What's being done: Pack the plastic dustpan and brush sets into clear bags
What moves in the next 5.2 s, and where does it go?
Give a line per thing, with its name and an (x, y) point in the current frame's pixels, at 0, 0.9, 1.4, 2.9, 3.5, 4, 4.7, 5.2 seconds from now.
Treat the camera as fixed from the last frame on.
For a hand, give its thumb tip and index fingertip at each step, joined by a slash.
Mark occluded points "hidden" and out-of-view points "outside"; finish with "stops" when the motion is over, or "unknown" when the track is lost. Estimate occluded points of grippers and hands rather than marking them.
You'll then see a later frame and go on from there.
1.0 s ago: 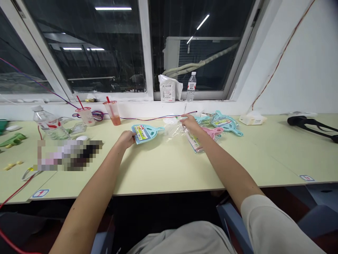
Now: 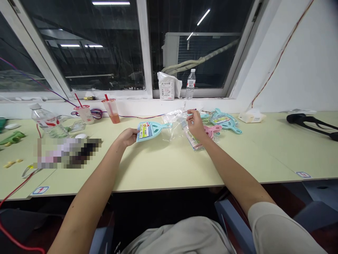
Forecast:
light blue dustpan and brush set: (151, 131) (156, 130) (160, 133) (159, 137) (158, 137) (158, 139) (159, 134) (160, 134)
clear plastic bag: (174, 126) (168, 130) (166, 133) (164, 137) (163, 138) (162, 139) (161, 136) (161, 135)
left hand: (140, 132)/(144, 129) (144, 132)/(149, 128) (147, 131)/(150, 129) (148, 133)/(151, 131) (148, 135)/(150, 131) (152, 134)/(149, 133) (147, 129)/(150, 127) (148, 130)/(148, 128)
right hand: (188, 122)/(187, 113) (179, 127)/(182, 123) (176, 128)/(176, 126) (174, 128)/(172, 125) (177, 124)/(173, 125) (171, 133)/(172, 127) (175, 129)/(173, 127) (174, 126)/(173, 132)

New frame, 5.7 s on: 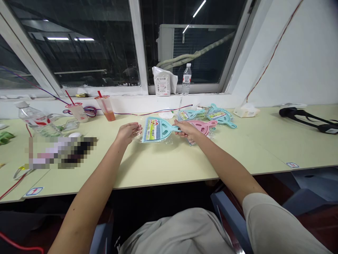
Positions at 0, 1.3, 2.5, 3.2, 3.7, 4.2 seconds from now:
light blue dustpan and brush set: (159, 130) (163, 144) (161, 147) stops
clear plastic bag: (159, 131) (164, 145) (161, 149) stops
left hand: (139, 126)/(137, 124) (153, 128)/(152, 129) (143, 138)/(154, 139) (146, 141)/(154, 143) (146, 140)/(151, 139) (147, 143)/(148, 145)
right hand: (173, 120)/(173, 125) (168, 130)/(172, 124) (171, 132)/(166, 133) (160, 141)/(157, 142) (162, 139)/(160, 139) (162, 139)/(161, 137)

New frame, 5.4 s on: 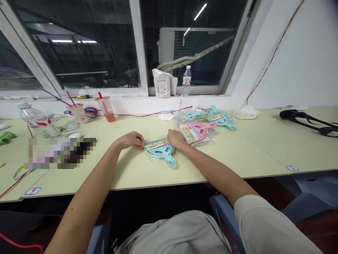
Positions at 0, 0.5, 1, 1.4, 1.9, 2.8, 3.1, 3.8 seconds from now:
light blue dustpan and brush set: (161, 150) (159, 148) (159, 134) (162, 127) stops
clear plastic bag: (161, 151) (159, 149) (159, 135) (162, 128) stops
left hand: (145, 146)/(143, 144) (146, 138)/(146, 137) (156, 146)/(159, 144) (164, 133)/(165, 129) (142, 132)/(143, 132) (144, 133)/(144, 132) (144, 132)/(144, 132) (149, 133)/(155, 128)
right hand: (169, 136)/(169, 135) (164, 124)/(166, 126) (150, 149)/(154, 154) (143, 166)/(149, 167) (153, 145)/(156, 149) (154, 146)/(157, 150) (154, 146)/(156, 149) (160, 137)/(158, 131)

